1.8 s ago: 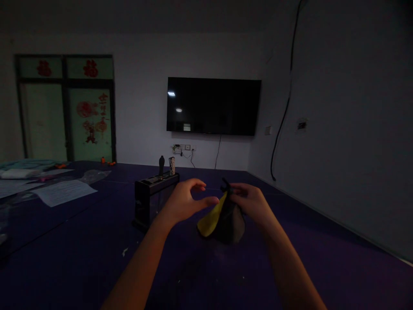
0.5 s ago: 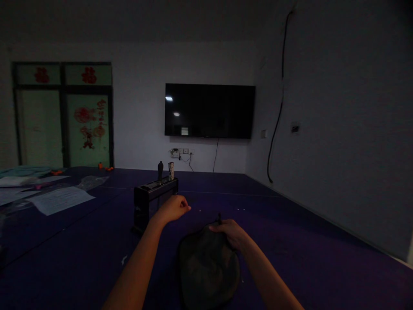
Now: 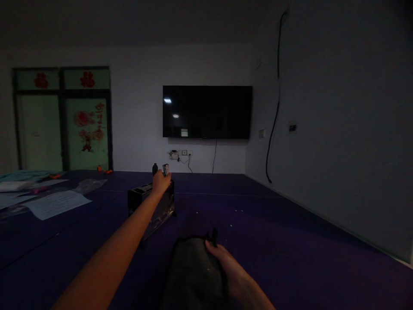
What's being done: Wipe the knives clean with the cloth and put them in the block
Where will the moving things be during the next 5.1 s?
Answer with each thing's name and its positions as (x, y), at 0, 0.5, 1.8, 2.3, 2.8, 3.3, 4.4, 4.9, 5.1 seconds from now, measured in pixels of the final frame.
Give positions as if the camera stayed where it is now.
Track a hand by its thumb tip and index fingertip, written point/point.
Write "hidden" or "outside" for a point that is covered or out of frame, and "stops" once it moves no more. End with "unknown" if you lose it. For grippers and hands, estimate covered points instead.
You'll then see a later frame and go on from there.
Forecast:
yellow and grey cloth: (194, 274) (191, 274) hidden (183, 253) (199, 262) (232, 253) (203, 250) (205, 251) (200, 255)
steel cleaver with silver handle: (166, 170) hidden (189, 235) (193, 224) (184, 233) (180, 227) (186, 236) stops
right hand: (204, 242)/(199, 250) (200, 249)/(196, 255) unknown

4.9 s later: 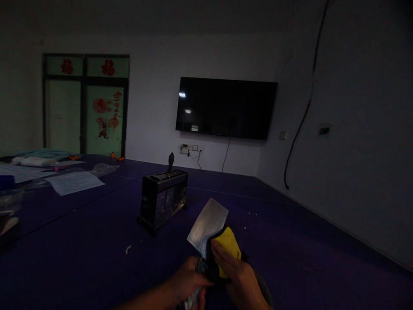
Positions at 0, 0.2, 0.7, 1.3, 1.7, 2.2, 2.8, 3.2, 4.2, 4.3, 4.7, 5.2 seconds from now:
yellow and grey cloth: (227, 252) (222, 256) (221, 257) (220, 256) (220, 265) (221, 263) (222, 261) (223, 262) (221, 268) (221, 270) (221, 263) (221, 262)
left hand: (215, 281)/(211, 277) (211, 284)/(208, 270) (214, 287)/(214, 271) (211, 281)/(211, 276) (210, 294)/(214, 280) (213, 297)/(213, 284) (219, 302)/(212, 286) (220, 302)/(215, 295) (215, 298)/(217, 292) (217, 296)/(218, 288) (221, 298)/(217, 282) (220, 286)/(217, 271)
right hand: (236, 286)/(208, 249) (235, 293)/(203, 257) (235, 295)/(205, 257) (234, 289)/(206, 255) (234, 294)/(204, 259) (235, 290)/(207, 260) (240, 282)/(214, 247) (239, 283)/(215, 247) (232, 295)/(208, 261) (230, 286)/(208, 258) (235, 273)/(213, 246) (236, 275)/(216, 239)

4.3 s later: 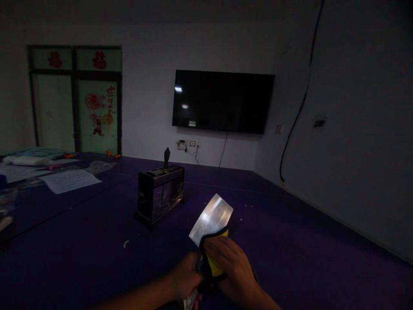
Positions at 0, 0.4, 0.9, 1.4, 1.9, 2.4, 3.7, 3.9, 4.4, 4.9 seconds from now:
yellow and grey cloth: (215, 258) (216, 252) (216, 251) (214, 260) (224, 249) (223, 247) (221, 250) (227, 248) (225, 247) (222, 251)
left hand: (211, 282)/(212, 275) (214, 284)/(212, 270) (214, 273)/(211, 259) (210, 270)/(211, 262) (211, 280)/(208, 271) (209, 279)/(209, 271) (211, 283)/(211, 272) (212, 285)/(211, 274) (211, 284)/(210, 273) (213, 282)/(212, 272)
right hand: (224, 273)/(203, 247) (229, 260)/(208, 236) (230, 262)/(211, 230) (224, 277)/(203, 243) (232, 251)/(218, 225) (227, 252)/(217, 225) (228, 259)/(214, 231) (230, 246)/(223, 223) (230, 247)/(222, 224) (229, 259)/(214, 232)

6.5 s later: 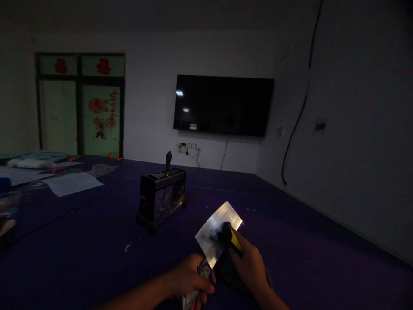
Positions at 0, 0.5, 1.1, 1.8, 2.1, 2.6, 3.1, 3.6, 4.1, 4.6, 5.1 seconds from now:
left hand: (213, 295)/(215, 282) (214, 301)/(214, 286) (213, 294)/(213, 277) (211, 305)/(214, 290) (212, 302)/(214, 287) (212, 292)/(213, 276) (211, 304)/(214, 289) (211, 307)/(214, 291) (213, 301)/(214, 285) (212, 305)/(215, 289) (215, 303)/(214, 287)
right hand: (233, 250)/(229, 228) (237, 241)/(237, 225) (232, 251)/(226, 228) (240, 240)/(244, 224) (237, 243)/(237, 224) (232, 252)/(225, 230) (240, 239)/(243, 225) (242, 238)/(244, 224) (235, 244)/(234, 226) (240, 242)/(244, 223) (236, 244)/(237, 223)

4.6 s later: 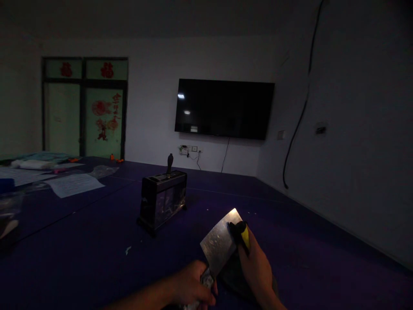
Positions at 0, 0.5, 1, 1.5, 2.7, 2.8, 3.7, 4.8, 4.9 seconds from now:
yellow and grey cloth: (238, 253) (234, 252) (231, 254) stops
right hand: (242, 246)/(246, 227) (237, 248)/(238, 226) (236, 254)/(231, 228) (236, 258)/(228, 230) stops

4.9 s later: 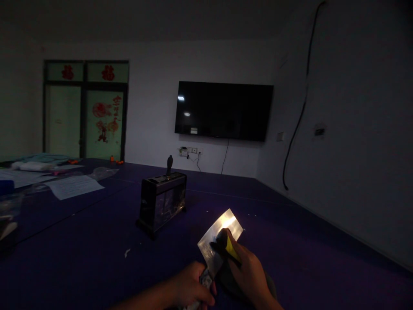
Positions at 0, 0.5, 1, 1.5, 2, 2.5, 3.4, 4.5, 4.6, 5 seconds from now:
yellow and grey cloth: (228, 258) (226, 259) (226, 259) (232, 259) (238, 258) (229, 259) (219, 268) stops
right hand: (233, 260)/(227, 233) (232, 265)/(222, 235) (227, 261)/(225, 233) (235, 247)/(232, 231) (243, 241)/(239, 228) (232, 248)/(229, 232) (219, 263)/(212, 246) (221, 261)/(216, 243) (222, 261)/(215, 243) (220, 262)/(213, 245)

